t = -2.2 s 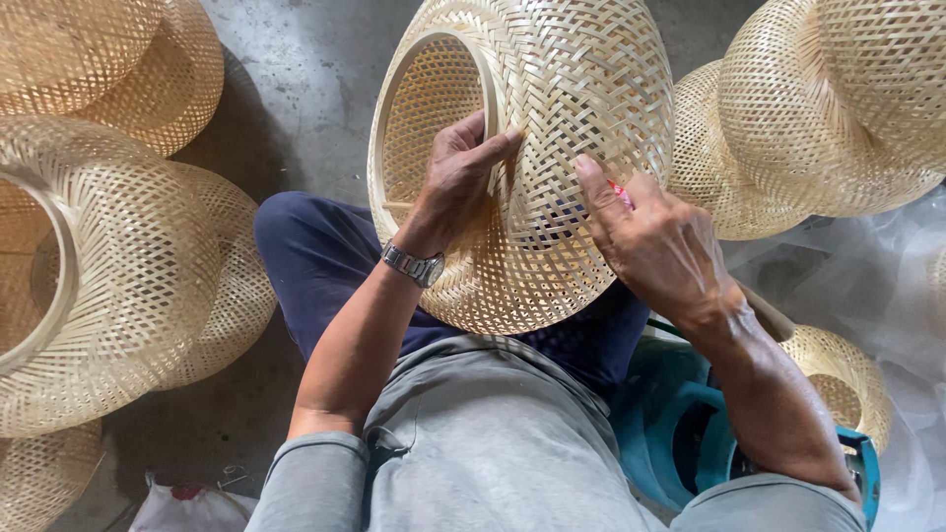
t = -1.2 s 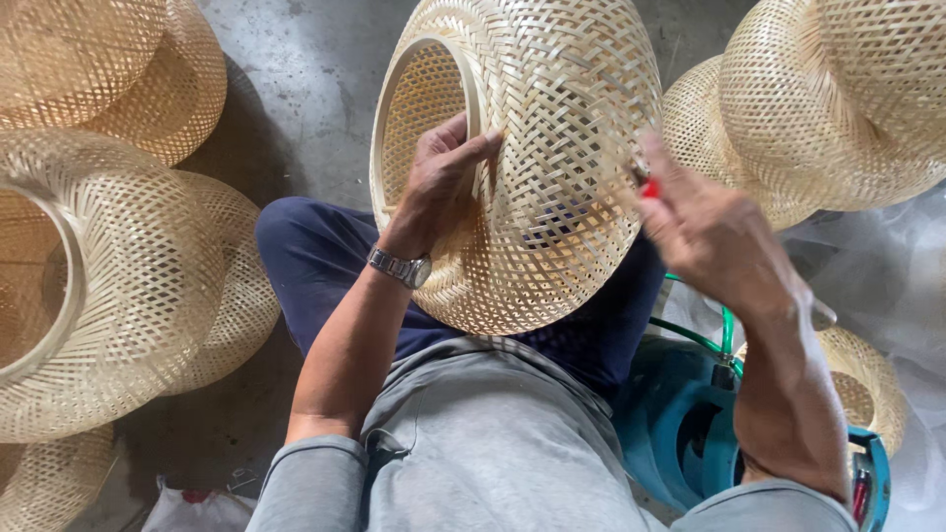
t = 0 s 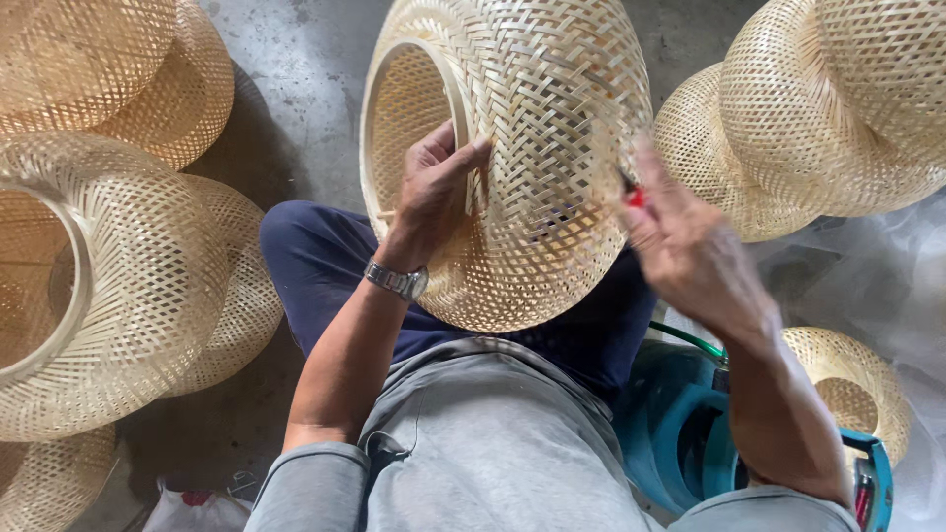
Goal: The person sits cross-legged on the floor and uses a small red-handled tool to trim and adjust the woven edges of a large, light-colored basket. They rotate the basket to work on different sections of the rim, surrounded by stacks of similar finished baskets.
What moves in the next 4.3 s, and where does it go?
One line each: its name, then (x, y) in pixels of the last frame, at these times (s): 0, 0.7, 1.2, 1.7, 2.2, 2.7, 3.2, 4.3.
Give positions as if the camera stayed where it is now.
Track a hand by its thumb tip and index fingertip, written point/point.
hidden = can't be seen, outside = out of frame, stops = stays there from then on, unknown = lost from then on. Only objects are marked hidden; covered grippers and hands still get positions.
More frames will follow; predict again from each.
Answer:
large woven bamboo basket: (508, 154) (495, 146) (495, 144) (501, 145) (499, 151) (501, 149) (480, 138) (530, 157)
small knife with red grip and wooden handle: (636, 199) (614, 200) (615, 190) (615, 195) (753, 67) (609, 198) (616, 188) (657, 185)
left hand: (481, 143)/(492, 121) (505, 158)/(507, 131) (509, 159)/(511, 134) (509, 155)/(511, 133) (489, 147)/(496, 124) (488, 148)/(492, 122) (497, 161)/(491, 130) (518, 148)/(527, 127)
right hand: (627, 213)/(646, 140) (594, 210)/(635, 143) (603, 199)/(616, 148) (606, 198)/(610, 149) (742, 93)/(787, 16) (595, 210)/(622, 129) (601, 196)/(625, 132) (649, 205)/(626, 154)

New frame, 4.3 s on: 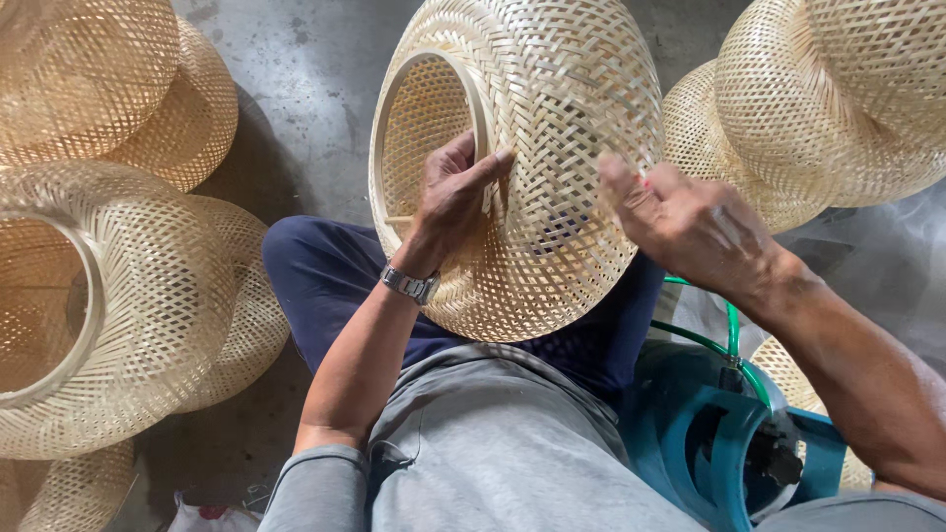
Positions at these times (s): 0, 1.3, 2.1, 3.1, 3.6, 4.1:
large woven bamboo basket: (517, 163) (503, 157) (495, 154) (481, 151) stops
small knife with red grip and wooden handle: (641, 183) (626, 226) (619, 223) (591, 208) (607, 201) (639, 175)
left hand: (505, 155)/(514, 134) (440, 130)/(464, 116) (442, 136)/(463, 120) (482, 155)/(485, 134) (485, 157)/(487, 134) (477, 154)/(481, 132)
right hand: (636, 203)/(608, 155) (616, 238)/(637, 170) (589, 232)/(592, 170) (577, 225)/(591, 147) (590, 211)/(580, 158) (628, 190)/(650, 127)

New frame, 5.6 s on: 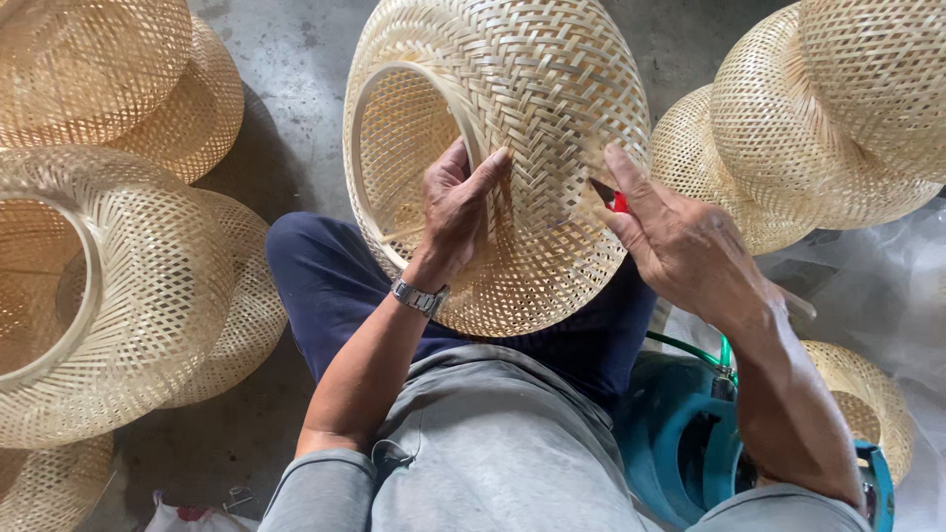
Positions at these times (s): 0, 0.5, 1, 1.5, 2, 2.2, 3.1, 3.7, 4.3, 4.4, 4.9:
large woven bamboo basket: (500, 160) (510, 166) (505, 166) (508, 166) (510, 167) (511, 168) (519, 167) (507, 166) stops
small knife with red grip and wooden handle: (619, 202) (608, 206) (614, 208) (655, 170) (615, 192) (614, 195) (635, 188) (692, 163) (599, 218) (595, 218) (628, 198)
left hand: (499, 155)/(503, 131) (516, 145)/(522, 124) (517, 145)/(523, 121) (515, 151)/(522, 134) (515, 161)/(521, 144) (515, 161)/(522, 142) (517, 166)/(524, 142) (476, 143)/(496, 132) (488, 142)/(504, 137) stops
right hand: (607, 222)/(613, 147) (596, 229)/(599, 148) (583, 223)/(571, 175) (627, 179)/(624, 119) (603, 212)/(603, 139) (604, 214)/(600, 142) (605, 199)/(580, 154) (672, 169)/(690, 118) (584, 240)/(593, 162) (579, 239)/(586, 161) (610, 214)/(584, 170)

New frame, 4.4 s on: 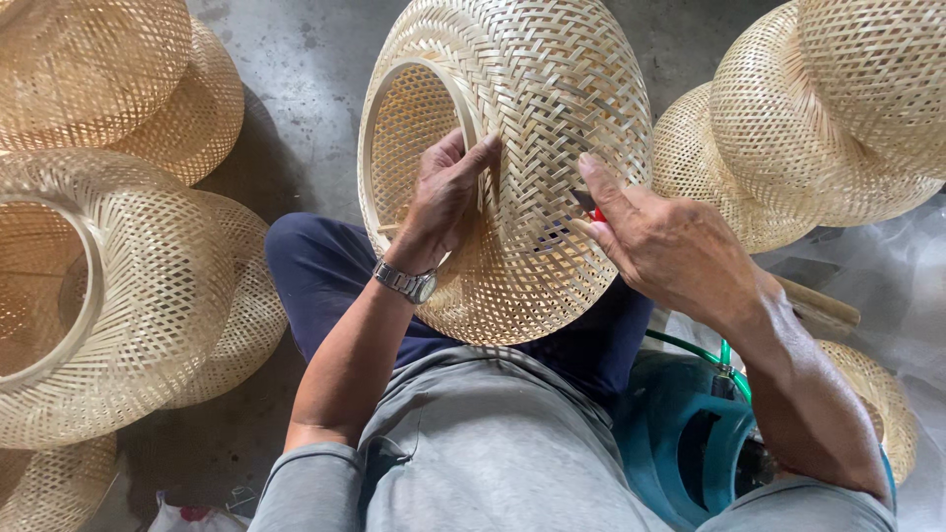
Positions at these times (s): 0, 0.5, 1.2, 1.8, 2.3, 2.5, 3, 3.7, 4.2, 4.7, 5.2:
large woven bamboo basket: (507, 166) (509, 165) (514, 162) (508, 163) (521, 155) (519, 155) (509, 157) (498, 158) (483, 146) (479, 142) (474, 146)
small knife with red grip and wooden handle: (597, 214) (631, 194) (614, 204) (657, 185) (641, 208) (617, 231) (634, 221) (607, 228) (655, 197) (590, 224) (572, 218)
left hand: (490, 137)/(507, 135) (485, 140)/(502, 134) (486, 139)/(504, 130) (477, 144)/(495, 134) (457, 140)/(484, 134) (456, 141)/(481, 130) (455, 142)/(480, 135) (469, 150)/(488, 147) (485, 157)/(487, 140) (511, 177)/(493, 146) (511, 187)/(498, 159)
right hand: (581, 235)/(588, 157) (612, 211)/(586, 166) (602, 221)/(595, 150) (641, 197)/(627, 138) (626, 232)/(638, 155) (604, 253)/(614, 167) (618, 239)/(589, 191) (581, 241)/(566, 191) (641, 204)/(657, 147) (573, 244)/(616, 164) (556, 235)/(597, 159)

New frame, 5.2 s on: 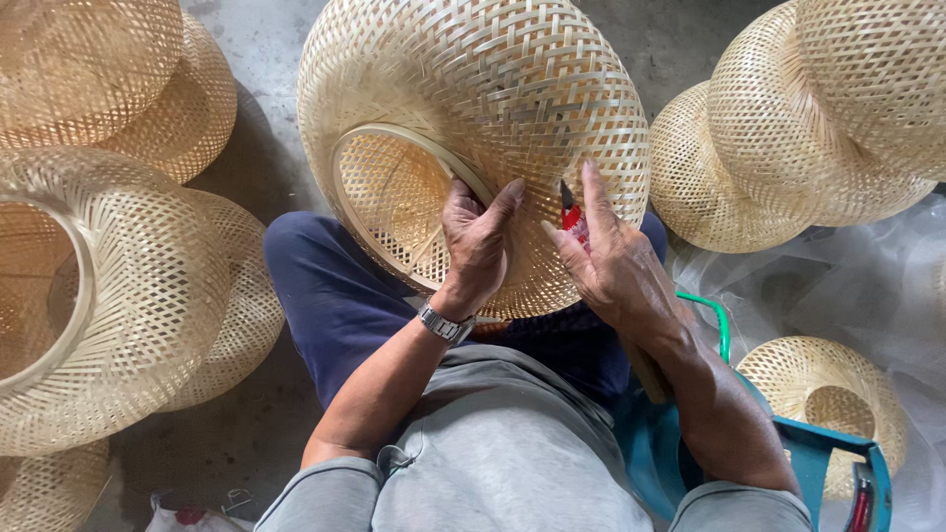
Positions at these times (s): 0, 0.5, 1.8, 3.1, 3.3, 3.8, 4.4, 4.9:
large woven bamboo basket: (475, 148) (473, 149) (470, 147) (488, 158) (491, 161) (504, 152) (513, 164) (513, 169)
small knife with red grip and wooden handle: (573, 220) (576, 218) (544, 234) (641, 220) (624, 230) (624, 240) (645, 229) (711, 181)
left hand: (511, 189)/(498, 161) (517, 188)/(505, 164) (510, 184)/(502, 164) (427, 100)/(436, 106) (413, 88)/(422, 97) (429, 103)/(458, 95) (493, 140)/(519, 129) (493, 149)/(520, 155)
right hand: (557, 238)/(598, 162) (555, 231)/(599, 157) (539, 246)/(529, 204) (627, 229)/(645, 179) (615, 245)/(629, 185) (614, 256)/(625, 194) (629, 243)/(647, 190) (670, 186)/(698, 137)

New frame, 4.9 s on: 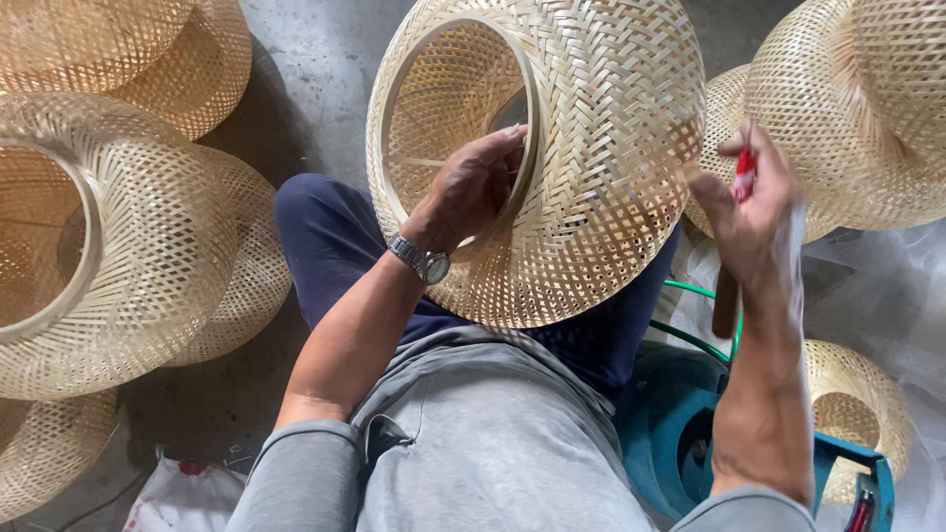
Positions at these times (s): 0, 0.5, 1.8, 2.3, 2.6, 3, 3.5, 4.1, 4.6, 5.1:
large woven bamboo basket: (535, 151) (543, 150) (549, 147) (545, 149) (538, 150) (513, 135) (492, 127) (507, 145) (512, 142) (508, 131)
small knife with red grip and wooden handle: (743, 177) (734, 162) (730, 173) (719, 182) (707, 191) (677, 191) (627, 179) (656, 173) (691, 191) (617, 203)
left hand: (516, 127)/(543, 136) (526, 163)/(554, 144) (502, 167)/(505, 161) (489, 120)/(522, 119) (477, 109)/(510, 119) (460, 108)/(498, 116) (456, 128)/(475, 143) (471, 145)/(480, 172) (435, 132)/(468, 129) (447, 139)/(476, 141)
right hand: (700, 178)/(733, 129) (688, 172)/(693, 114) (671, 196)/(688, 122) (655, 203)/(690, 122) (643, 211)/(681, 128) (662, 185)/(680, 148) (606, 186)/(633, 116) (653, 166)/(669, 114) (682, 189)/(717, 141) (603, 211)/(641, 137)

